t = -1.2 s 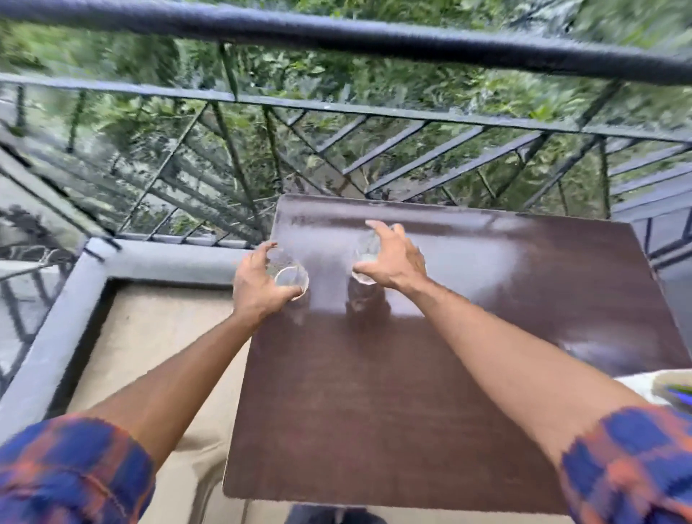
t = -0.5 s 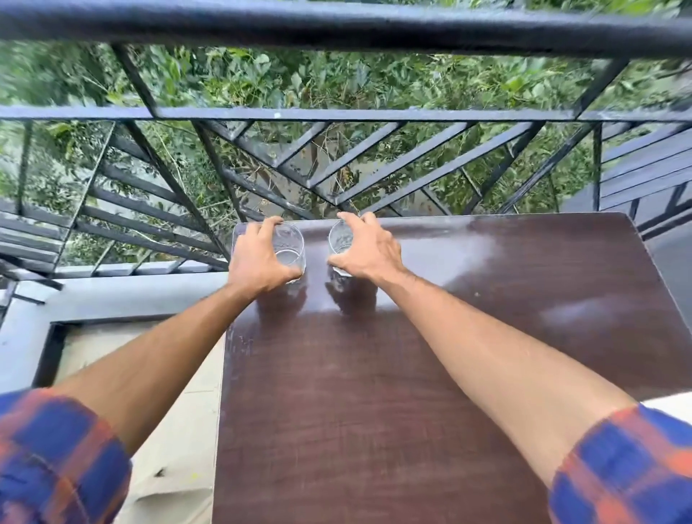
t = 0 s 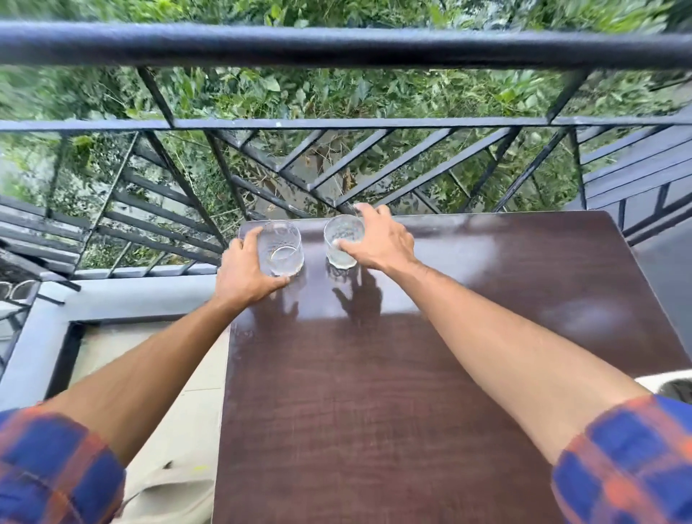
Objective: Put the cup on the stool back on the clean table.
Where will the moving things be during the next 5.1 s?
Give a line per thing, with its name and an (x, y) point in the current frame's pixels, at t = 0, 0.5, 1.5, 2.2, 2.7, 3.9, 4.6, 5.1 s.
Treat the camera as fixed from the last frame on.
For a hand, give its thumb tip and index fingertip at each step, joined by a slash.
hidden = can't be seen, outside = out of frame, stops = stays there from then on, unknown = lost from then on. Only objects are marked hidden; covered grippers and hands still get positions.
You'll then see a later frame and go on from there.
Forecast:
white cup with handle: hidden outside outside outside (332, 364) (405, 248) stops
small beige cup: hidden outside outside (51, 522) (398, 327) (456, 243) stops
cream plastic basket with spray bottle and cloth: (670, 389) (670, 389) (670, 389) (670, 389) (670, 389) (670, 389) outside (684, 444)
left hand: (291, 280)/(259, 234) outside outside outside (353, 366)/(327, 349) (428, 270)/(390, 243) outside/(663, 413) (672, 493)/(656, 443)
right hand: (336, 241)/(358, 207) (252, 406)/(256, 397) outside outside/(54, 483) (385, 347)/(390, 299) (472, 263)/(482, 211) outside outside

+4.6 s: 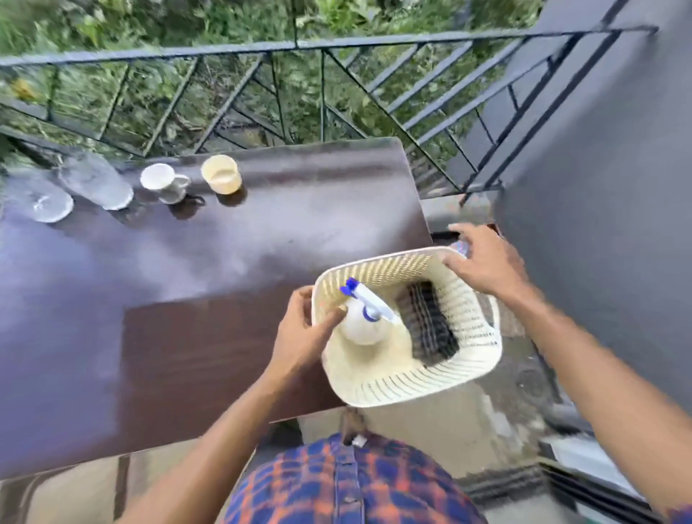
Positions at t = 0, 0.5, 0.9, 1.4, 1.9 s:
cream plastic basket with spray bottle and cloth: (407, 324) (384, 329) (216, 341) outside outside
left hand: (342, 316)/(325, 296) (299, 356)/(313, 321) (110, 399)/(131, 361) outside outside
right hand: (443, 257)/(450, 231) (456, 311)/(455, 301) (305, 289)/(307, 282) outside outside

